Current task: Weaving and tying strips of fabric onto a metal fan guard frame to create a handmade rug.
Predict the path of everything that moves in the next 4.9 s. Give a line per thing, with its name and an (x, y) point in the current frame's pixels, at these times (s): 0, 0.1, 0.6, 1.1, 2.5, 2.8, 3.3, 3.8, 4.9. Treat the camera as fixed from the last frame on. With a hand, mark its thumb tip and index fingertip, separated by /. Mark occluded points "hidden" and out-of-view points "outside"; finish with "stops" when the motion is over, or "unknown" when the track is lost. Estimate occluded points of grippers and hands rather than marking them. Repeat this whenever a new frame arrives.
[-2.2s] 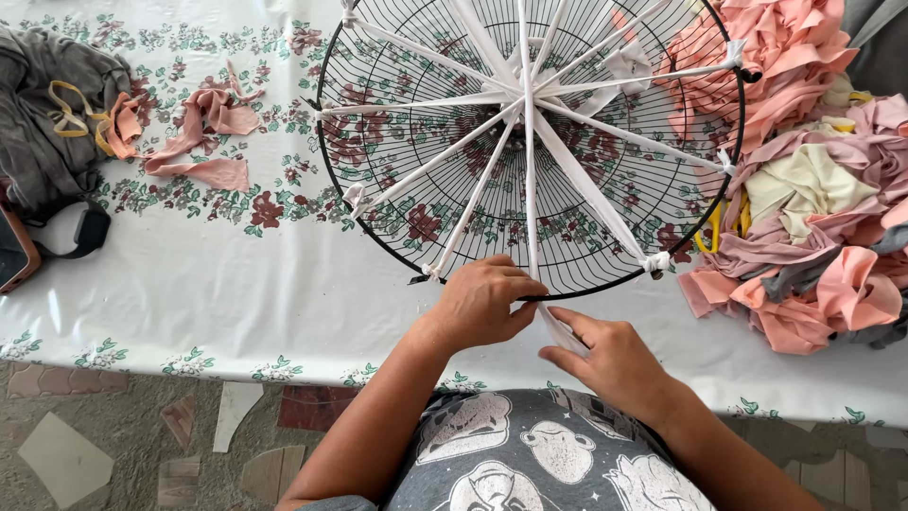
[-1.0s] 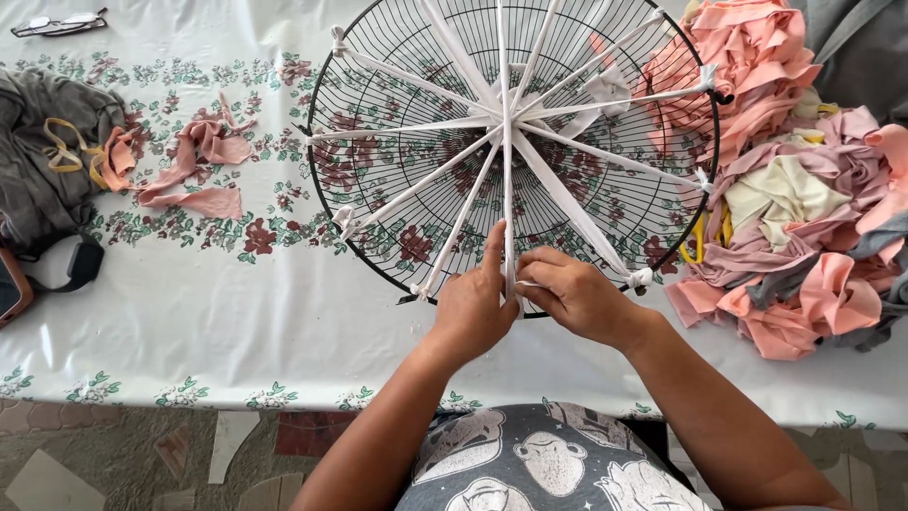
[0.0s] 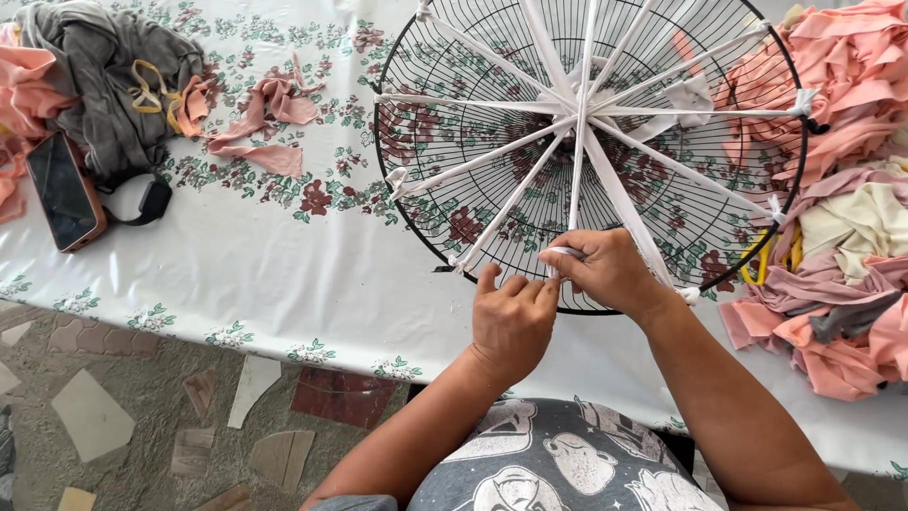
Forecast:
narrow white fabric strip: (577, 177) (574, 178) (568, 175) (572, 180) (585, 193) (585, 190) (589, 191) (587, 189) (574, 199)
left hand: (546, 287)/(555, 282) (546, 287)/(550, 286) (552, 287)/(545, 289) (550, 296)/(537, 291) (588, 291)/(596, 302) (590, 289)/(597, 299) (592, 289)/(599, 297) (590, 295)/(588, 282) (570, 317)/(586, 282)
right hand: (549, 255)/(549, 261) (545, 257)/(544, 259) (563, 273)/(557, 230) (561, 304)/(567, 225) (589, 299)/(596, 294) (600, 299)/(611, 274) (606, 300)/(613, 251) (601, 304)/(618, 248) (596, 315)/(599, 304)

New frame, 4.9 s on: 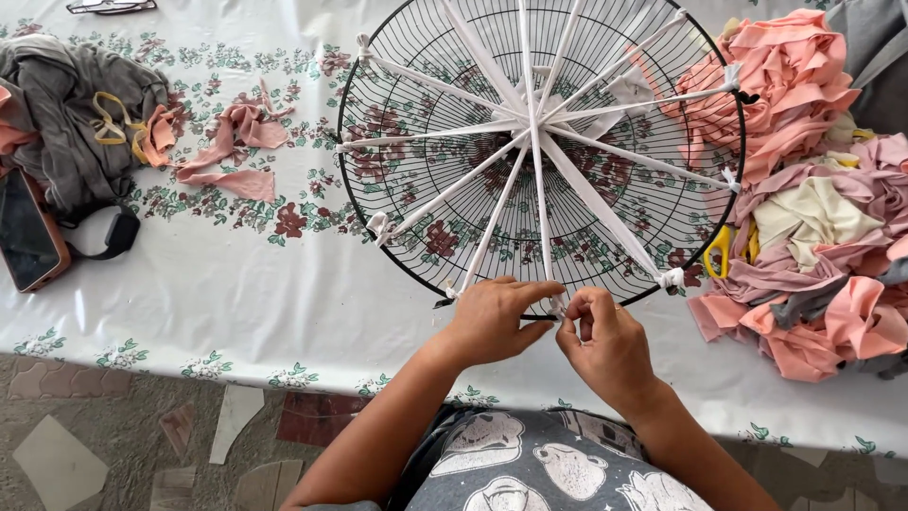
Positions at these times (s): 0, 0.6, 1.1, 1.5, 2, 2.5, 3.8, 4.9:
narrow white fabric strip: (542, 209) (541, 202) (537, 201) (535, 202) (543, 205) (534, 214) (533, 212) (470, 211)
left hand: (545, 323)/(558, 289) (546, 276)/(540, 280) (541, 268)/(533, 274) (539, 267)/(524, 269) (551, 311)/(549, 300) (535, 327)/(520, 327) (518, 330)/(526, 319) (670, 321)/(657, 243)
right hand: (570, 319)/(571, 309) (558, 321)/(557, 320) (557, 328)/(553, 331) (543, 323)/(543, 325) (554, 322)/(556, 311) (547, 345)/(541, 325) (616, 305)/(602, 284) (682, 239)/(668, 222)

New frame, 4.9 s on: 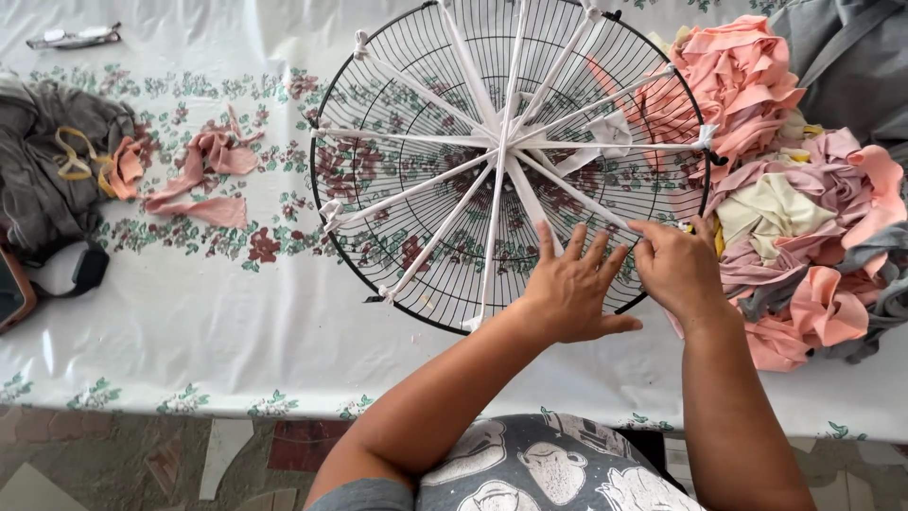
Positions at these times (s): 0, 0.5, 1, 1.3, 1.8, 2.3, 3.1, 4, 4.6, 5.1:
left hand: (635, 322)/(619, 248) (625, 305)/(592, 254) (615, 325)/(571, 272) (605, 340)/(563, 290) (601, 350)/(562, 293) (600, 351)/(571, 290) (565, 355)/(580, 293) (479, 372)/(480, 349) (478, 378)/(484, 357) (489, 371)/(490, 358)
right hand: (644, 243)/(630, 227) (615, 217)/(606, 206) (554, 156)/(577, 130) (507, 152)/(516, 125) (492, 133)/(505, 102) (456, 162)/(463, 151) (560, 146)/(550, 154) (509, 332)/(513, 325) (495, 369)/(501, 362) (496, 366)/(505, 359)

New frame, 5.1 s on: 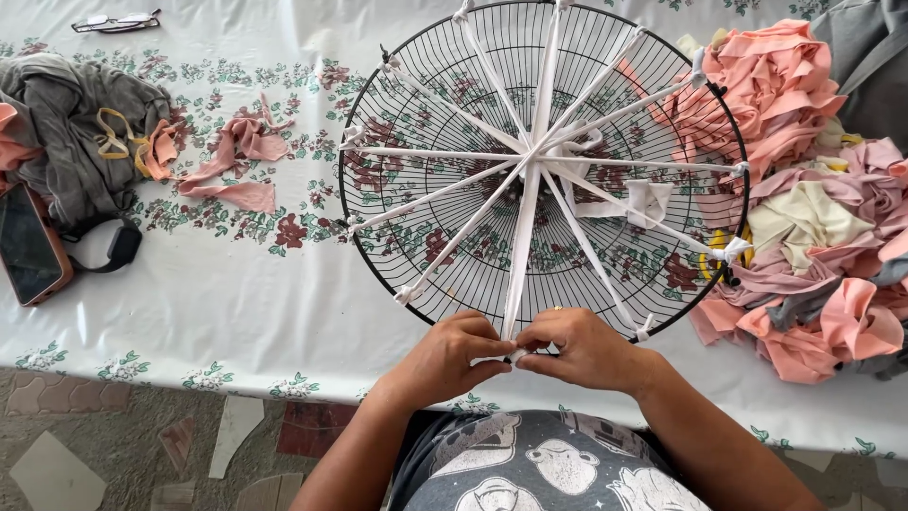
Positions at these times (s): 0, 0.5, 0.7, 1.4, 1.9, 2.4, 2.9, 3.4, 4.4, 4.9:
left hand: (510, 366)/(511, 354) (516, 376)/(518, 347) (515, 367)/(517, 354) (522, 371)/(524, 354) (518, 352)/(523, 346) (503, 356)/(518, 330) (518, 367)/(523, 347) (521, 356)/(529, 329) (516, 325)/(522, 304) (516, 328)/(515, 311)
right hand: (517, 361)/(525, 355) (526, 353)/(524, 352) (528, 350)/(526, 354) (539, 251)/(540, 225) (538, 187)/(535, 182) (523, 253)/(534, 274) (537, 369)/(539, 362) (540, 336)/(539, 344) (535, 320)/(526, 313) (536, 325)/(518, 295)

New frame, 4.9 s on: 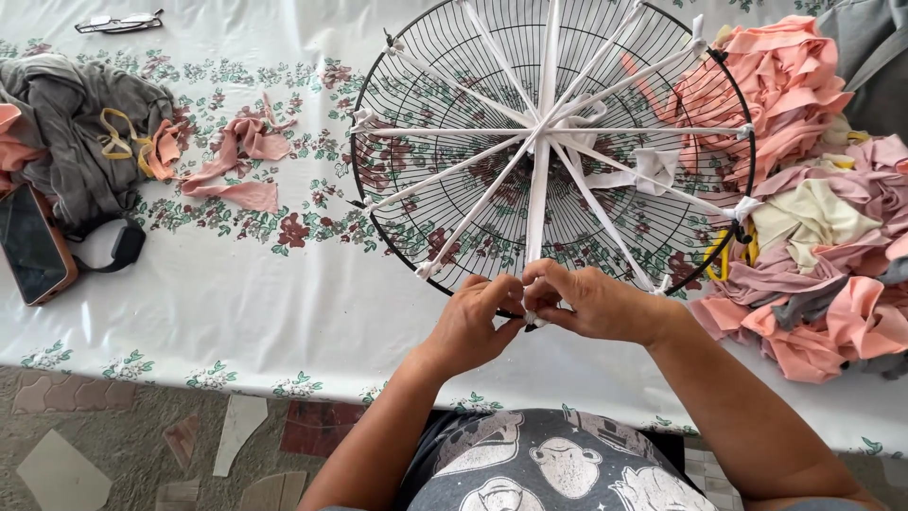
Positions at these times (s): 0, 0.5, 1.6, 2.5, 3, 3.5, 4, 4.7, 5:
left hand: (522, 319)/(521, 302) (518, 322)/(506, 310) (519, 321)/(507, 287) (508, 314)/(502, 302) (504, 314)/(497, 290) (502, 319)/(490, 282) (503, 319)/(495, 299) (508, 318)/(493, 287) (508, 317)/(496, 287)
right hand: (543, 316)/(525, 285) (531, 324)/(520, 290) (530, 315)/(529, 297) (528, 313)/(509, 276) (520, 317)/(511, 303) (518, 316)/(509, 306) (517, 310)/(508, 282) (507, 322)/(513, 322) (509, 322)/(520, 323)

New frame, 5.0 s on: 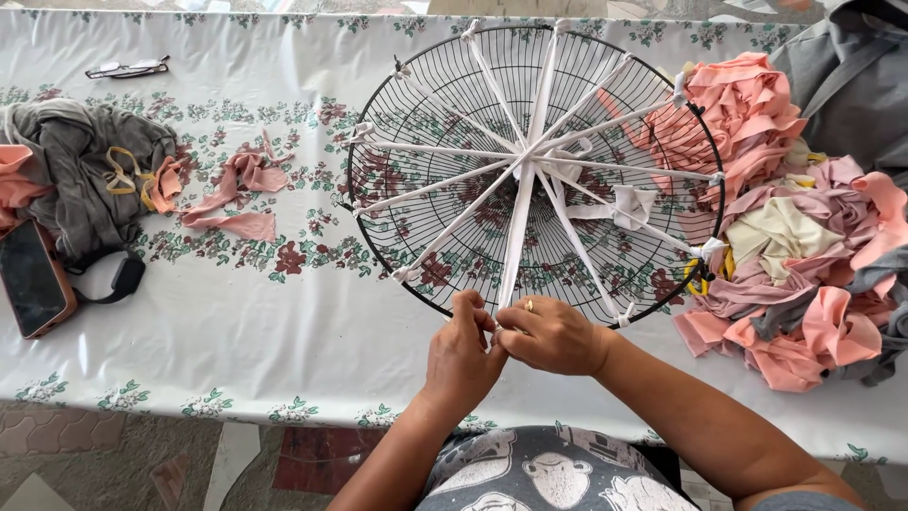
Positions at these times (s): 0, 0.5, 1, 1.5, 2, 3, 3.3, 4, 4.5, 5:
left hand: (495, 337)/(483, 307) (498, 340)/(489, 316) (506, 337)/(501, 326) (506, 335)/(506, 333) (503, 336)/(503, 336) stops
right hand: (496, 340)/(506, 340) (510, 331)/(488, 292) (508, 332)/(504, 325) (516, 328)/(520, 329) (517, 330)/(510, 307) (510, 338)/(521, 340) (525, 341)/(519, 334) (518, 340)/(520, 338) (521, 342)/(512, 333) (511, 338)/(518, 346)

